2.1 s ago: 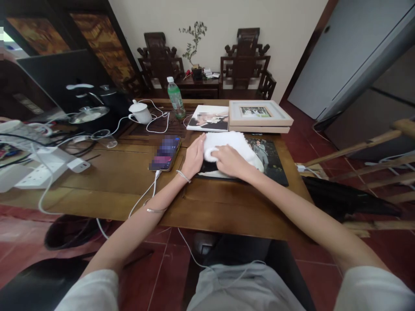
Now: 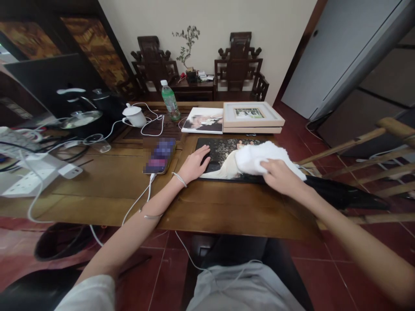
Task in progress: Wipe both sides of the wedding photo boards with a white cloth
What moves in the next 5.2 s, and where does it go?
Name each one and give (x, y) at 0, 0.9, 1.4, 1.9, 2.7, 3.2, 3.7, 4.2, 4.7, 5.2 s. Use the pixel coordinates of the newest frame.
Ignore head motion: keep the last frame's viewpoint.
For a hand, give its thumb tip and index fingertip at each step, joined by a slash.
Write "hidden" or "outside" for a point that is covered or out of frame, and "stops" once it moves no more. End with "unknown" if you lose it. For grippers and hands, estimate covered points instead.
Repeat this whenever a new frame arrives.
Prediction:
white cloth: (266, 160) (272, 171) (264, 138) (272, 182) (257, 160) (242, 145) (241, 166) (233, 138) (239, 174) (231, 145)
left hand: (210, 157)/(211, 150) (210, 158)/(212, 151) (210, 158)/(212, 151) (210, 158)/(212, 151) (210, 158)/(212, 150) (210, 158)/(212, 150) (209, 157)/(213, 150) (208, 157)/(212, 147) (207, 158)/(212, 148) (205, 150)/(209, 141)
right hand: (268, 173)/(265, 178) (273, 188)/(271, 192) (265, 140)/(262, 141) (276, 198)/(274, 204) (256, 172)/(251, 177) (236, 150)/(232, 154) (235, 179)/(226, 182) (225, 143)/(220, 146) (235, 189)/(225, 193) (224, 158)/(211, 155)

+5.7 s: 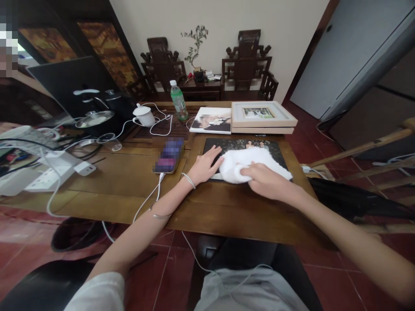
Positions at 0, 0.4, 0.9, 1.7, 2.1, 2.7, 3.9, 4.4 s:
white cloth: (251, 165) (233, 136) (230, 135) (282, 178) (273, 140) (286, 181) (273, 164) (261, 145)
right hand: (254, 179)/(246, 184) (229, 141)/(223, 143) (223, 137)/(218, 140) (287, 198)/(280, 201) (273, 148)/(273, 146) (292, 201)/(286, 204) (274, 177)/(272, 178) (259, 151)/(254, 154)

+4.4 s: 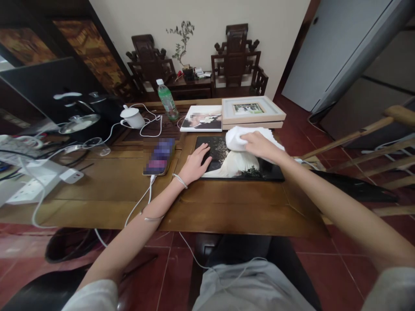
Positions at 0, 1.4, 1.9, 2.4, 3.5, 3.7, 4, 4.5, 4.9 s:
white cloth: (252, 140) (249, 174) (232, 134) (240, 167) (249, 160) (251, 142) (215, 133) (251, 134) (268, 170)
right hand: (250, 147)/(246, 150) (249, 193)/(236, 196) (226, 136)/(221, 139) (237, 183)/(226, 187) (254, 172)/(252, 175) (247, 150)/(243, 153) (210, 137)/(203, 139) (249, 141)/(244, 144) (273, 196)/(260, 199)

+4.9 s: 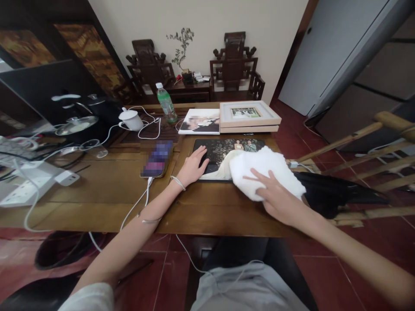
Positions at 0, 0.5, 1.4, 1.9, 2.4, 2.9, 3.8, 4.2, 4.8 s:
white cloth: (265, 173) (259, 138) (247, 144) (244, 173) (235, 139) (240, 178) (240, 169) (231, 138) (232, 137)
right hand: (270, 198)/(257, 201) (259, 147)/(257, 147) (246, 155)/(242, 157) (242, 192)/(229, 195) (230, 147)/(223, 150) (241, 195)/(231, 200) (246, 182)/(243, 188) (224, 142)/(219, 145) (232, 137)/(227, 142)

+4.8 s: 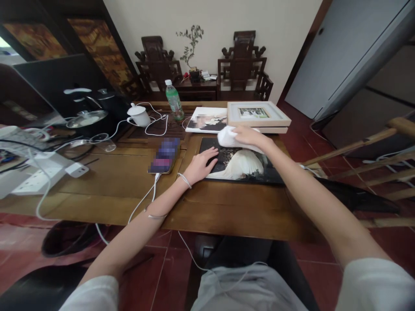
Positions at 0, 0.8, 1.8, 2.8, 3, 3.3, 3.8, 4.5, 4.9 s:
white cloth: (239, 137) (275, 162) (281, 175) (273, 180) (265, 169) (252, 139) (253, 164) (238, 136) (244, 167)
left hand: (218, 159)/(221, 154) (213, 156)/(214, 147) stops
right hand: (239, 138)/(234, 142) (278, 176)/(278, 177) (284, 192)/(285, 195) (275, 199)/(266, 205) (266, 185)/(260, 190) (249, 144)/(244, 147) (251, 180)/(241, 184) (231, 141)/(226, 144) (239, 182)/(230, 186)

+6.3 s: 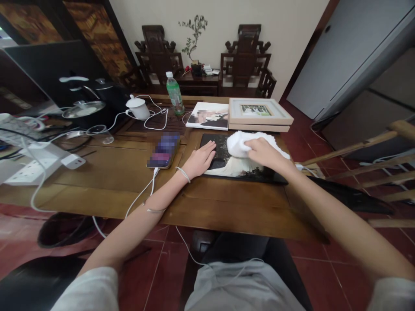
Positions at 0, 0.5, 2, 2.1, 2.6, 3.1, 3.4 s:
white cloth: (255, 145) (221, 132) (266, 146) (268, 159) (270, 149) (272, 159) (272, 168)
right hand: (252, 153)/(250, 155) (216, 134)/(211, 136) (267, 166)/(250, 164) (271, 181)/(253, 181) (269, 166)/(254, 164) (274, 182)/(256, 179) (277, 187)/(259, 188)

